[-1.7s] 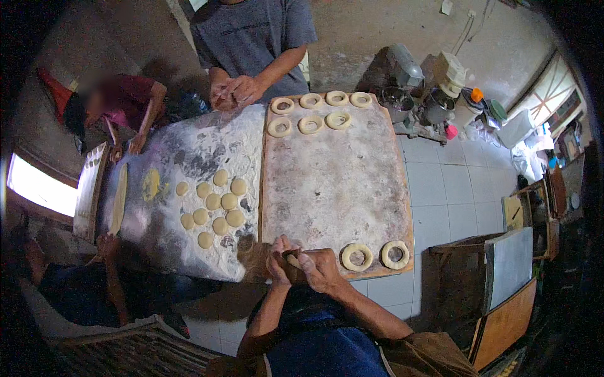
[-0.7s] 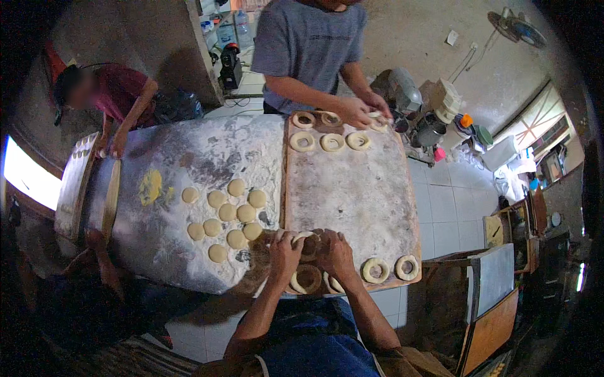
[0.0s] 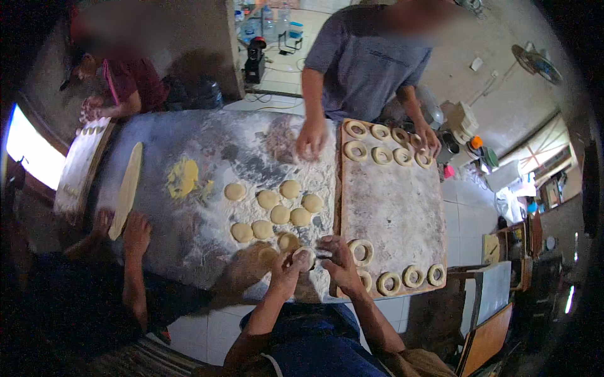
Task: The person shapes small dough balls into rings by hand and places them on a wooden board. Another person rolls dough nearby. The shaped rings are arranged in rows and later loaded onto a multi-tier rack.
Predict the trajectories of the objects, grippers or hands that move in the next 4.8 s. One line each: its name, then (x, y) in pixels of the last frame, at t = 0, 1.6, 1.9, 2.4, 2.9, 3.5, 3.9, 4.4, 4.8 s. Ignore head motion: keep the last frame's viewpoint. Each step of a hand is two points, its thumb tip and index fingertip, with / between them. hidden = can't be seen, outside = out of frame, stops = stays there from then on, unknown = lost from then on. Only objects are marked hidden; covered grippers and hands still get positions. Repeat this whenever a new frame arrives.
dough piece: (304, 258) (332, 260) (352, 264) (370, 273) (368, 279) (388, 274) (399, 270) (391, 246) (393, 246)
left hand: (302, 254)/(302, 252) (320, 249)/(326, 243) (331, 249)/(341, 257) (348, 260)/(350, 256) (357, 265)/(343, 250) (366, 254)/(372, 260) (380, 255)/(377, 258) (380, 238)/(374, 231) (329, 239)/(321, 234)
right hand: (319, 259)/(321, 241) (358, 250)/(348, 265) (378, 261)/(360, 267) (388, 272)/(376, 278) (392, 277)/(382, 281) (398, 271)/(388, 276) (406, 268)/(393, 270) (398, 254)/(405, 236) (411, 258)/(415, 249)

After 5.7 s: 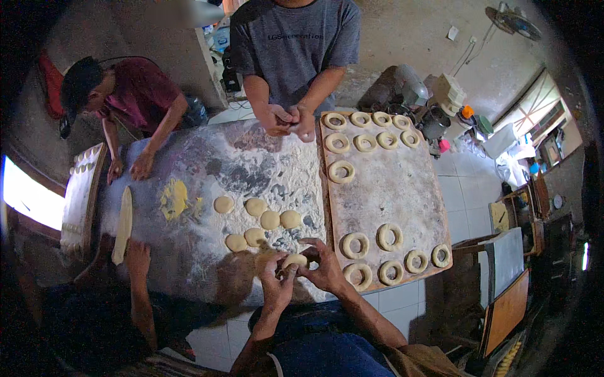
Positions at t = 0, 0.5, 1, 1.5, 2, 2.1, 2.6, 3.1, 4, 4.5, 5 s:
dough piece: (293, 261) (298, 263) (313, 263) (350, 264) (386, 265) (383, 268) (401, 261) (414, 228) stops
dough piece: (254, 237) (254, 237) (254, 237) (254, 237) (254, 237) (254, 237) (254, 237) (254, 237) (254, 237) (257, 236) (290, 255)
left hand: (294, 264)/(284, 253) (286, 259)/(286, 249) (305, 247)/(308, 248) (334, 246)/(338, 256) (373, 246)/(368, 255) (377, 246)/(373, 253) (384, 241)/(381, 248) (396, 214)/(390, 218) (290, 254)/(285, 252) (252, 239)/(244, 233) (276, 262)/(273, 251)
right hand: (297, 269)/(300, 243) (311, 249)/(303, 260) (314, 248)/(317, 264) (355, 255)/(349, 264) (394, 254)/(384, 265) (397, 256)/(388, 267) (416, 255)/(406, 266) (416, 237)/(420, 224) (401, 249)/(400, 236) (387, 252)/(392, 237) (294, 262)/(291, 255)

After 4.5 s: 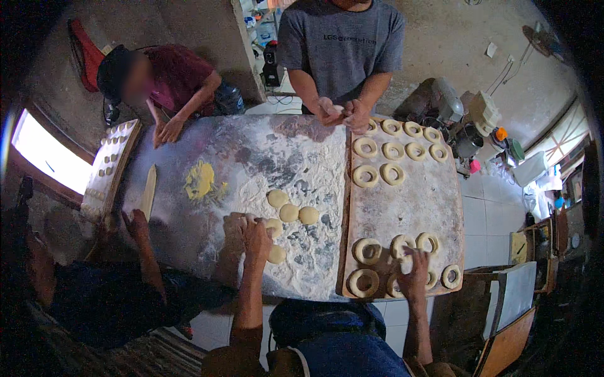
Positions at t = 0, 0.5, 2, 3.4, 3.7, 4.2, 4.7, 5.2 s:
dough piece: (273, 227) (300, 249) (345, 257) (437, 266) (439, 265) (451, 243) (447, 240) (451, 244)
left hand: (268, 229)/(262, 222) (287, 254)/(285, 243) (329, 243)/(329, 245) (426, 250)/(420, 255) (431, 251)/(424, 246) (435, 225)/(430, 226) (447, 239)/(441, 228) (302, 221)/(298, 210)
right hand: (398, 263)/(405, 248) (303, 257)/(303, 250) (354, 249)/(348, 266) (451, 260)/(432, 274) (451, 257)/(436, 271) (454, 250)/(456, 244) (446, 246)/(454, 240) (441, 264)/(448, 256)

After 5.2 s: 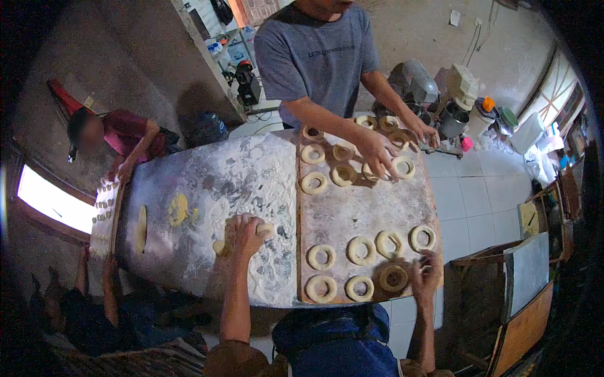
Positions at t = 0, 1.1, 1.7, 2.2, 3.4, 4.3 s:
dough piece: (265, 230) (258, 271) (284, 263) (322, 271) (333, 267) (319, 221)
left hand: (264, 234)/(258, 224) (261, 271)/(267, 259) (276, 252)/(284, 251) (304, 253)/(315, 258) (312, 259)/(320, 255) (318, 215)/(309, 209)
right hand: (411, 263)/(419, 252) (263, 286)/(265, 251) (294, 251)/(296, 267) (318, 259)/(321, 271) (336, 260)/(339, 269) (340, 244)/(343, 223)

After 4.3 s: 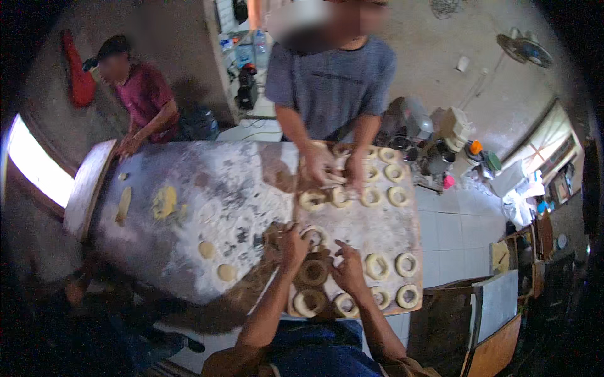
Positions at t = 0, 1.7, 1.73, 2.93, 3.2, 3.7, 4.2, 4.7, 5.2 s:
dough piece: (226, 272) (256, 280) (255, 280) (313, 288) (332, 285) (348, 271) (366, 265) stops
left hand: (311, 231)/(303, 225) (255, 279)/(254, 265) (251, 276)/(254, 264) (304, 271)/(305, 277) (323, 271)/(325, 267) (348, 255)/(345, 265) (365, 251)/(361, 254) (366, 251)/(365, 258) (360, 256)/(361, 250)
right hand: (332, 262)/(338, 243) (261, 275)/(260, 264) (264, 269)/(263, 266) (319, 280)/(319, 290) (342, 277)/(339, 286) (360, 266)/(357, 276) (384, 258)/(377, 272) (390, 263)/(381, 278) (385, 258)/(380, 277)

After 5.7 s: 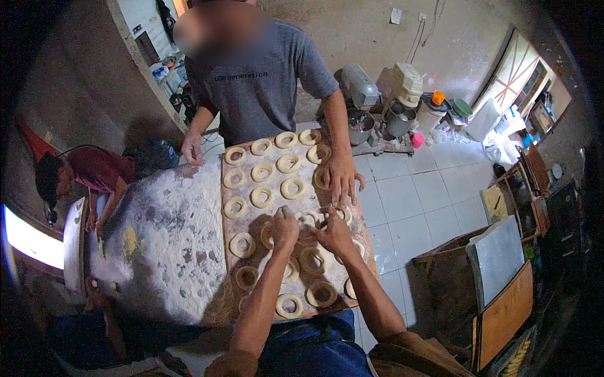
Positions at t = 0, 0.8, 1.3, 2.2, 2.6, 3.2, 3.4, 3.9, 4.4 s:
wooden board: (296, 219) (296, 219) (296, 219) (295, 222) (296, 224) (300, 224) (277, 226) (214, 341) outside
dough piece: (247, 278) (247, 278) (247, 278) (246, 279) (245, 279) (263, 288) (270, 315) outside outside
dough piece: (289, 270) (289, 270) (289, 270) (289, 270) (280, 268) (298, 274) (307, 295) outside outside
dough piece: (313, 260) (313, 260) (313, 260) (313, 260) (317, 258) (334, 268) (308, 296) (235, 356) outside
dough piece: (356, 250) (356, 250) (356, 250) (356, 250) (354, 250) (370, 260) (335, 284) (227, 337) hidden
dough piece: (242, 245) (242, 245) (242, 245) (242, 245) (241, 245) (252, 250) (253, 273) outside hidden
dough piece: (311, 221) (305, 226) (305, 226) (305, 226) (307, 224) (324, 228) (324, 241) (186, 338) hidden
left hand: (288, 215)/(281, 211) (293, 254)/(287, 248) (312, 256)/(304, 249) (275, 266)/(265, 260) (222, 295)/(221, 294) (246, 289)/(244, 287) (251, 317)/(246, 311) outside unknown
right hand: (312, 232)/(323, 219) (326, 258)/(326, 248) (369, 267)/(375, 259) (378, 272)/(377, 278) (386, 265)/(380, 263) (374, 252)/(356, 256) (319, 257)/(308, 262) (232, 282)/(228, 287) (114, 296)/(112, 301)

